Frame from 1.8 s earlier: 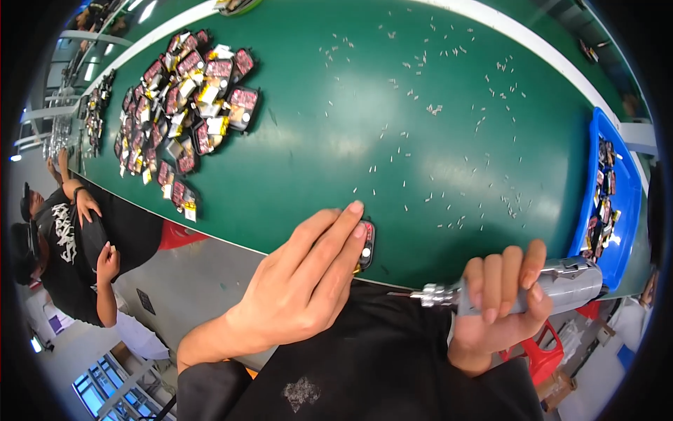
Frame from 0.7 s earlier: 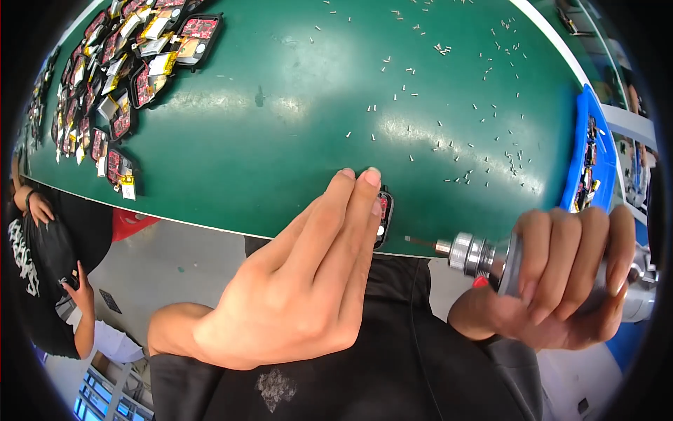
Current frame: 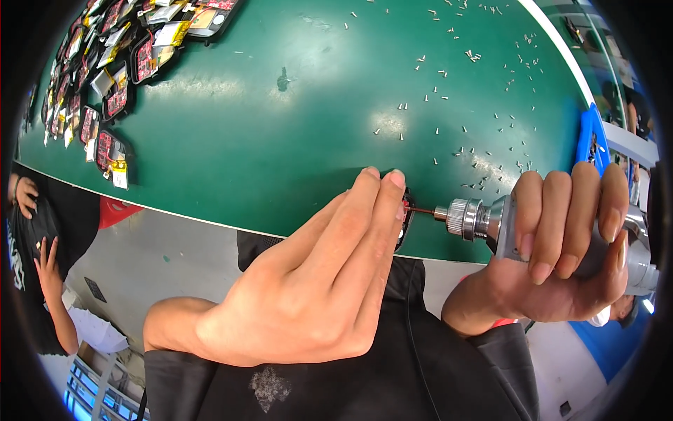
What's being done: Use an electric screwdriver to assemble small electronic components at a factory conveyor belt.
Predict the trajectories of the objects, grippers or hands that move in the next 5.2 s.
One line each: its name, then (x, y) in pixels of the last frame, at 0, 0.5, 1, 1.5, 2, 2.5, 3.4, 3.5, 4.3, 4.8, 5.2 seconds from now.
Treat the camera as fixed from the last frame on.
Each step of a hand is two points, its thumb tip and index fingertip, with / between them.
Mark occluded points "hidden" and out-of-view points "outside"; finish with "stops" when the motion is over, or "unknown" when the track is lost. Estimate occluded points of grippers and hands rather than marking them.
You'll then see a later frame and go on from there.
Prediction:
grey electric screwdriver: (547, 234) (564, 241) (585, 251) (556, 255) (548, 248) (560, 261) (560, 273) (562, 270) (558, 242) (558, 244) (567, 238)
black module with red circuit board: (402, 218) (400, 212) (215, 142) hidden hidden hidden hidden hidden hidden hidden hidden
black module with red circuit board: hidden hidden hidden hidden hidden hidden hidden hidden hidden outside (568, 18)
tiny silver screw: hidden hidden hidden hidden hidden hidden (448, 272) (453, 269) (491, 240) (495, 241) (499, 242)
left hand: (354, 235)/(375, 207) (351, 233)/(369, 201) (212, 189)/(198, 131) (137, 112)/(138, 53) (331, 130)/(375, 112) (388, 233)/(371, 243) (436, 264)/(413, 252) (435, 263)/(414, 254) outside outside outside
right hand: (622, 254)/(610, 223) (619, 275)/(591, 247) (613, 257)/(598, 249) (576, 250)/(565, 232) (552, 246)/(541, 238) (589, 259)/(581, 248) (609, 284)/(606, 263) (609, 280)/(605, 258) (560, 238)/(553, 230) (557, 241)/(546, 234) (569, 234)/(561, 225)

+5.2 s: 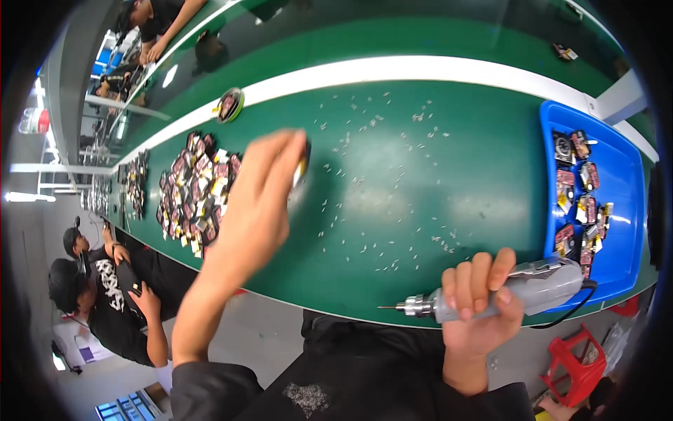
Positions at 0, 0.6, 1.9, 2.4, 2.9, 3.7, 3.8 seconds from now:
grey electric screwdriver: (505, 293) (405, 338) (371, 301) (349, 297) (309, 310) (446, 304) (446, 304)
black module with red circuit board: (300, 168) (315, 293) (335, 293) (339, 294) (337, 298) hidden hidden
tiny silver screw: (381, 307) (309, 350) (326, 291) hidden hidden hidden hidden
left hand: (284, 180)/(302, 138) (311, 300)/(318, 279) (323, 304)/(324, 288) (325, 304)/(323, 288) (327, 316)/(327, 287) (269, 236)/(263, 217) (278, 230)/(274, 212)
right hand: (504, 289)/(497, 281) (412, 338)/(409, 330) (367, 310)/(387, 292) (329, 312)/(360, 302) (293, 310)/(322, 295) (448, 303)/(441, 298) (447, 304)/(441, 299)

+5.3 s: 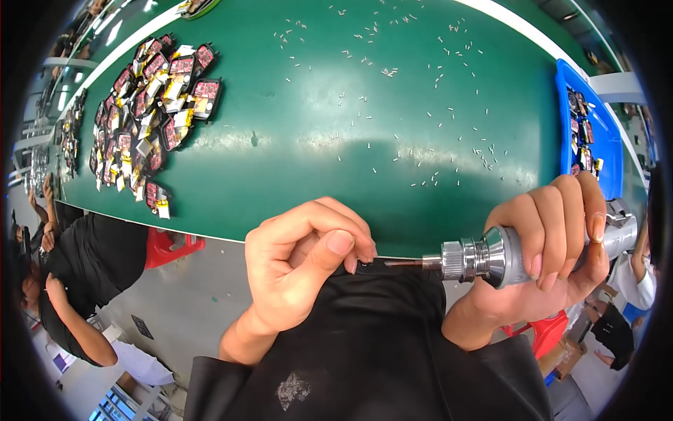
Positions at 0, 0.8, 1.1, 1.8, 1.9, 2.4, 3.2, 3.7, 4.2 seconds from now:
grey electric screwdriver: (542, 247) (516, 236) (529, 214) (556, 222) (552, 222) (559, 218) (542, 217) (518, 237) (463, 266)
black module with red circuit board: hidden hidden hidden outside outside outside (301, 176) (299, 205) (316, 207)
tiny silver screw: hidden (377, 249) (399, 232) (437, 236) (442, 241) hidden hidden (395, 256) (312, 309)
left hand: (348, 234)/(354, 241) (378, 243)/(368, 247) (397, 228)/(392, 213) outside outside outside (305, 182)/(319, 124) (295, 233)/(295, 180) (311, 217)/(315, 190)
right hand: (598, 246)/(594, 225) (578, 229)/(574, 210) (579, 204)/(571, 191) (550, 214)/(541, 211) (546, 217)/(536, 213) (553, 214)/(540, 210) (561, 203)/(554, 200) (544, 224)/(538, 217) (465, 264)/(454, 257)

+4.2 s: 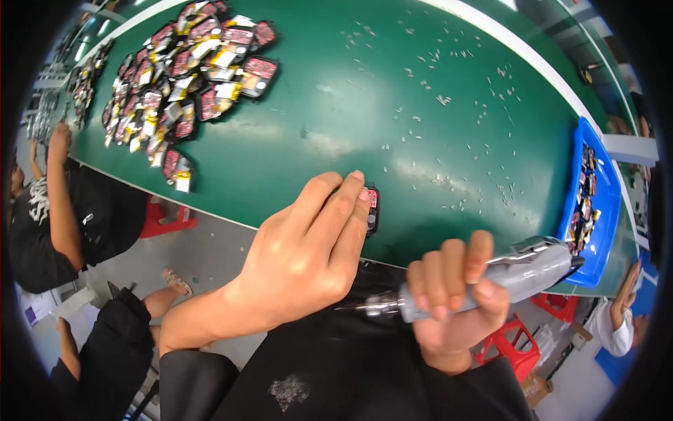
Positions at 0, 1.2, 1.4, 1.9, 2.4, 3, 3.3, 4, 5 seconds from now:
grey electric screwdriver: (484, 284) (499, 228) (496, 230) (507, 242) (556, 251) (526, 250) (526, 251) (543, 260) (536, 253)
black module with red circuit board: (368, 210) (389, 228) (389, 229) (394, 227) (144, 102) hidden hidden hidden hidden
tiny silver screw: (338, 308) (394, 220) (393, 221) hidden hidden hidden hidden hidden hidden
tiny silver screw: hidden hidden hidden hidden hidden hidden hidden (405, 256) (432, 253)
left hand: (343, 218)/(357, 193) (362, 240)/(371, 225) (362, 240)/(367, 225) (366, 257)/(373, 228) (172, 120)/(159, 75) (332, 96)/(343, 74) (322, 92)/(333, 78) (403, 245)/(390, 254) (426, 254)/(413, 245)
right hand: (486, 282)/(477, 275) (581, 236)/(559, 210) (571, 239)/(554, 225) (559, 269)/(535, 247) (571, 254)/(564, 245) (527, 248)/(518, 244) (525, 251)/(516, 246) (598, 264)/(592, 250) (582, 247)/(573, 238)

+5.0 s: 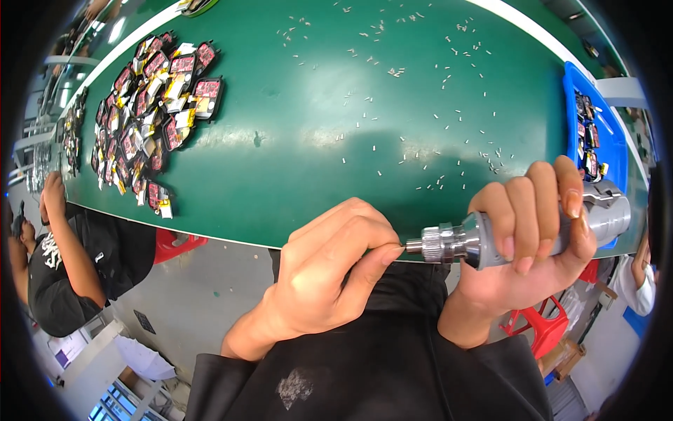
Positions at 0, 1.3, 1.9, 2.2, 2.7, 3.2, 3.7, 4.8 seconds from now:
grey electric screwdriver: (531, 232) (546, 235) (543, 226) (529, 240) (433, 287) (456, 294) (459, 228) (555, 238)
black module with red circuit board: hidden outside (351, 86) (333, 215) (348, 223) (349, 230) (351, 233) (182, 143)
tiny silver screw: (401, 246) hidden (417, 239) (399, 257) (381, 248) (360, 238) (335, 226) hidden
left hand: (400, 246)/(387, 237) outside (300, 107)/(355, 45) (308, 229)/(319, 194) (324, 233)/(330, 207) (320, 251)/(331, 219) (318, 241)/(322, 224) (183, 166)/(168, 116)
right hand: (587, 220)/(575, 208) (529, 228)/(517, 224) (550, 221)/(539, 216) (554, 231)/(544, 226) (386, 297)/(381, 278) (457, 298)/(441, 285) (561, 225)/(524, 198) (571, 246)/(562, 231)

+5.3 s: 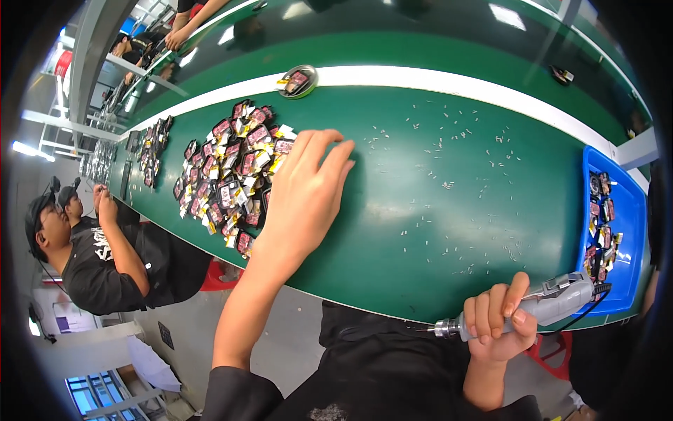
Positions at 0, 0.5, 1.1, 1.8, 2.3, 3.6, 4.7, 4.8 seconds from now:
grey electric screwdriver: (517, 310) (526, 309) (521, 312) (531, 305) (542, 316) (528, 314) (542, 305) (541, 303)
tiny silver screw: hidden hidden hidden hidden (429, 262) (432, 315) hidden hidden
left hand: (344, 165)/(351, 144) (350, 142)/(361, 134) (347, 145)/(358, 132) (342, 153)/(354, 142) (413, 277)/(428, 264) (431, 311)/(429, 308) (485, 136)/(489, 126) (480, 98)/(487, 91)
right hand: (518, 313)/(512, 307) (518, 319)/(511, 315) (515, 317)/(508, 313) (503, 318)/(496, 315) (565, 316)/(560, 309) (572, 312)/(572, 298) (533, 305)/(525, 302) (531, 306)/(522, 304)

